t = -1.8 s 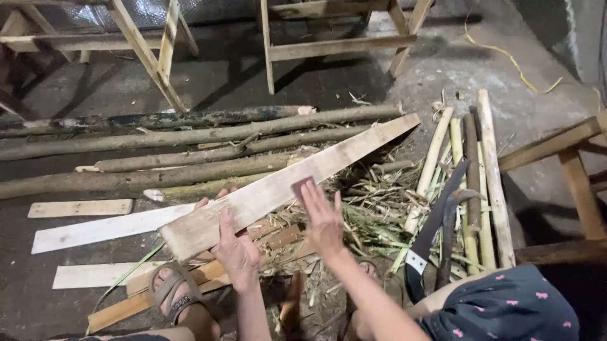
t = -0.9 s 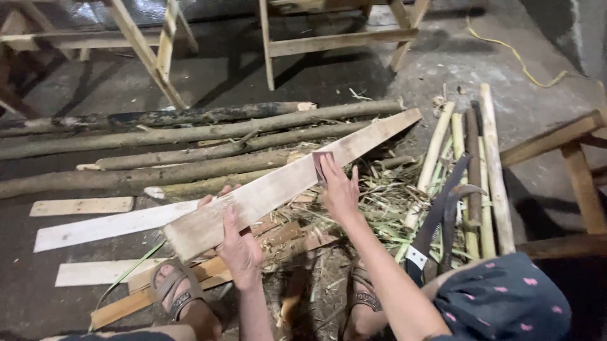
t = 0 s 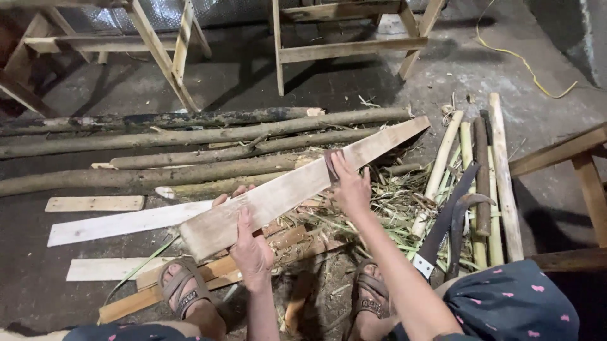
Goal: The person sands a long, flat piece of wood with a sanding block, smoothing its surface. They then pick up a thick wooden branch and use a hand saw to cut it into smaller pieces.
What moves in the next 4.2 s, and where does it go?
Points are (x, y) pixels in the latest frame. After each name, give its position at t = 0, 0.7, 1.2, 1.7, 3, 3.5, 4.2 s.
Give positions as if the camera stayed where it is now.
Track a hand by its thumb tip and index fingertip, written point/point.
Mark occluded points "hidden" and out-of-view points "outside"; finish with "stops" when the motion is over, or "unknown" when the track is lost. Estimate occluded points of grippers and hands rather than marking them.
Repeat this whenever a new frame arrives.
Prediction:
long pale wooden plank: (303, 183) (300, 185) (305, 185) (259, 211) (255, 213) stops
reddish-brown sanding block: (334, 163) (319, 167) (342, 160) (328, 190) (299, 193) (327, 180) (326, 179)
left hand: (250, 212)/(225, 196) (246, 212)/(219, 198) (274, 213)/(221, 202) (216, 217)/(213, 196) (248, 210)/(230, 197) stops
right hand: (341, 188)/(334, 153) (330, 175)/(313, 165) (341, 185)/(341, 154) (329, 203)/(325, 186) (310, 219)/(295, 189) (333, 204)/(326, 172) (326, 206)/(321, 175)

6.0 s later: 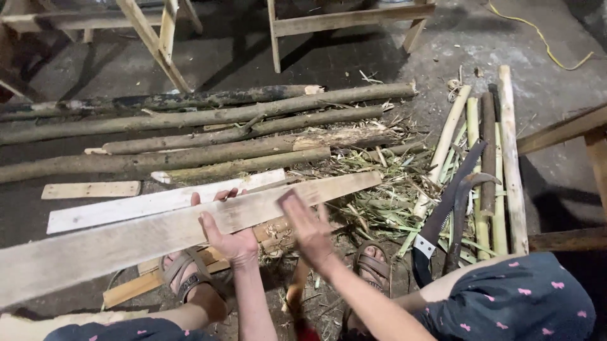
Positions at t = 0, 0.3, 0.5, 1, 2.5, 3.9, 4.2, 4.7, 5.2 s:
long pale wooden plank: (190, 227) (184, 226) (182, 229) (179, 226) (179, 232) (181, 231) (184, 231) (181, 237) (176, 238)
reddish-brown sanding block: (288, 201) (297, 203) (322, 197) (314, 195) (280, 198) (340, 160) (311, 174) (344, 158) (345, 172)
left hand: (197, 212)/(193, 193) (195, 210)/(192, 193) (194, 211)/(190, 195) (199, 211)/(197, 192) (240, 197)/(245, 185) (140, 248)/(152, 213) (147, 246)/(157, 211) stops
right hand: (313, 213)/(292, 196) (323, 212)/(305, 195) (320, 218)/(313, 196) (307, 221)/(310, 204) (287, 207)/(277, 192) (336, 181)/(325, 163) (325, 193)/(310, 172) (340, 181)/(330, 158) (348, 194)/(336, 166)

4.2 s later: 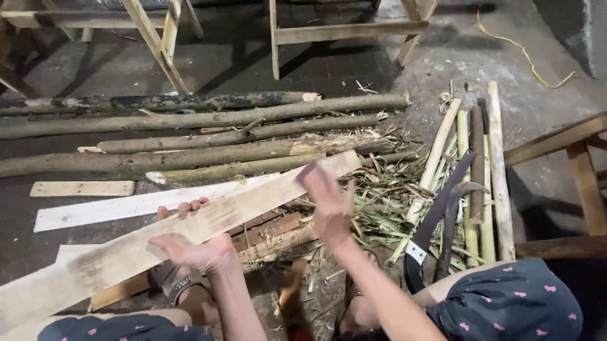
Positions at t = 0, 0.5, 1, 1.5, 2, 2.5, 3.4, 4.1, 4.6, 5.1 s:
long pale wooden plank: (184, 227) (181, 233) (176, 234) (161, 239) (152, 238) (167, 229) (168, 237) (170, 237) (164, 238) (173, 232)
reddish-brown sanding block: (309, 175) (341, 161) (342, 174) (326, 182) (313, 190) (308, 177) (316, 196) (278, 203) (269, 204) (272, 192)
left hand: (147, 241)/(157, 207) (145, 242)/(158, 209) (147, 239)/(160, 208) (147, 236)/(161, 207) (155, 228)/(171, 201) (134, 240)/(152, 199) (112, 251)/(139, 211) (117, 259)/(145, 215) (137, 248)/(159, 209) (131, 256)/(157, 210)
right hand: (323, 194)/(309, 173) (337, 182)/(328, 160) (344, 196)/(333, 168) (327, 203)/(318, 180) (307, 210)/(308, 188) (311, 192)/(304, 176) (324, 218)/(315, 193) (294, 223)/(274, 203) (286, 225)/(266, 205) (286, 206)/(267, 193)

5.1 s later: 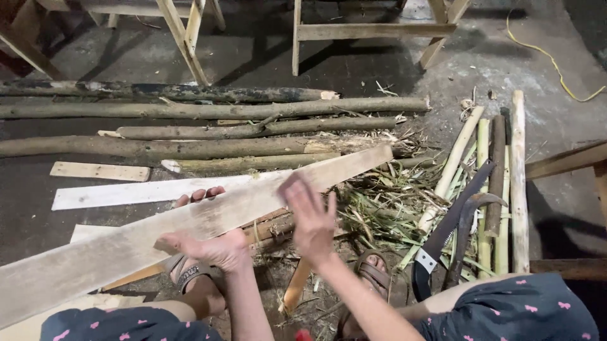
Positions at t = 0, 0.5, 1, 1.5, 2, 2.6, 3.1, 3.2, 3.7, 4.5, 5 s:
long pale wooden plank: (196, 219) (201, 221) (191, 226) (196, 222) (208, 214) (213, 211) (213, 212) (213, 210) (216, 213) (231, 211) (236, 211)
reddish-brown sanding block: (292, 188) (290, 196) (326, 189) (305, 191) (375, 157) (375, 161) (376, 160) (377, 162) (308, 176) (311, 188) (326, 177)
left hand: (157, 239)/(183, 196) (149, 244)/(172, 203) (146, 247)/(171, 203) (149, 244)/(174, 201) (140, 246)/(164, 202) (138, 243)/(160, 200) (144, 241)/(166, 201) (147, 240)/(168, 199) (169, 229)/(193, 189) (180, 227)/(199, 194) (206, 215)/(225, 187)
right hand: (304, 203)/(287, 188) (297, 209)/(284, 195) (320, 207)/(311, 188) (310, 205)/(296, 195) (377, 172)/(363, 154) (377, 177)/(372, 153) (373, 184)/(372, 156) (371, 185)/(372, 158) (309, 191)/(299, 176) (315, 212)/(304, 186) (324, 197)/(314, 175)

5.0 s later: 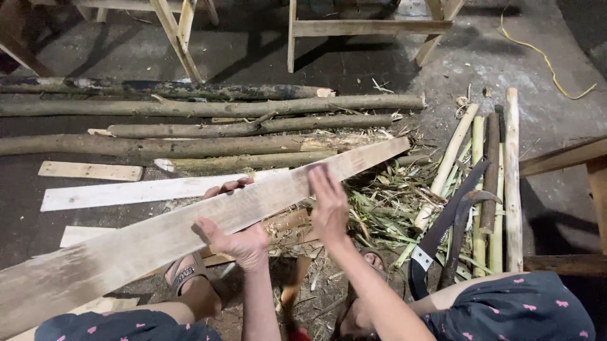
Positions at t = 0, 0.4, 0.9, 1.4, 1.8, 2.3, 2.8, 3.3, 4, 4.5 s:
long pale wooden plank: (225, 212) (230, 211) (238, 208) (247, 205) (257, 199) (257, 194) (262, 190) (265, 189) (265, 190) (272, 188)
reddish-brown sanding block: (318, 174) (327, 173) (326, 173) (304, 183) (299, 178) (328, 159) (292, 183) (279, 198) (322, 178) (336, 160)
left hand: (194, 217)/(213, 188) (207, 216)/(224, 185) (221, 211)/(236, 180) (224, 205)/(235, 179) (228, 201)/(240, 178) (219, 207)/(233, 169) (124, 255)/(139, 197) (132, 261)/(142, 200) (130, 256)/(136, 201) (144, 247)/(155, 199)
right hand: (316, 195)/(305, 173) (326, 194)/(313, 169) (326, 190)/(311, 168) (316, 190)/(301, 187) (306, 199)/(293, 178) (334, 178)/(320, 157) (289, 181)/(286, 175) (284, 211)/(274, 198) (322, 206)/(315, 178) (332, 181)/(332, 160)

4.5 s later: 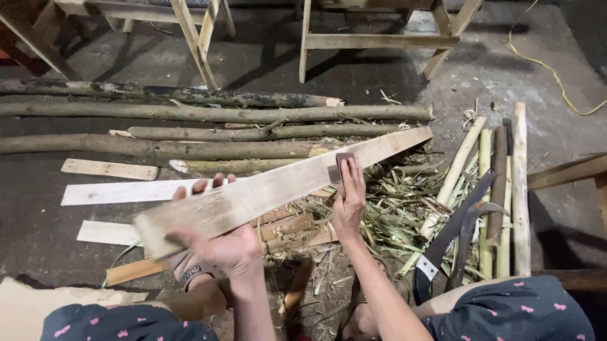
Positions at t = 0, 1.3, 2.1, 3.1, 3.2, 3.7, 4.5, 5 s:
long pale wooden plank: (285, 184) (300, 170) (305, 171) (298, 169) stops
reddish-brown sanding block: (345, 162) (261, 191) (337, 172) (257, 198) (256, 180) (237, 212) (259, 191) (252, 205)
left hand: (164, 233)/(174, 189) (158, 215)/(158, 182) (170, 213)/(171, 183) (165, 204)/(173, 169) (169, 203)/(177, 169) (174, 202)/(178, 173) (159, 210)/(173, 170) (170, 207)/(173, 174)
right hand: (341, 183)/(341, 162) (275, 221)/(264, 195) (334, 197)/(329, 169) (269, 223)/(252, 201) (260, 211)/(249, 188) (247, 236)/(236, 213) (272, 230)/(253, 199) (258, 229)/(248, 209)

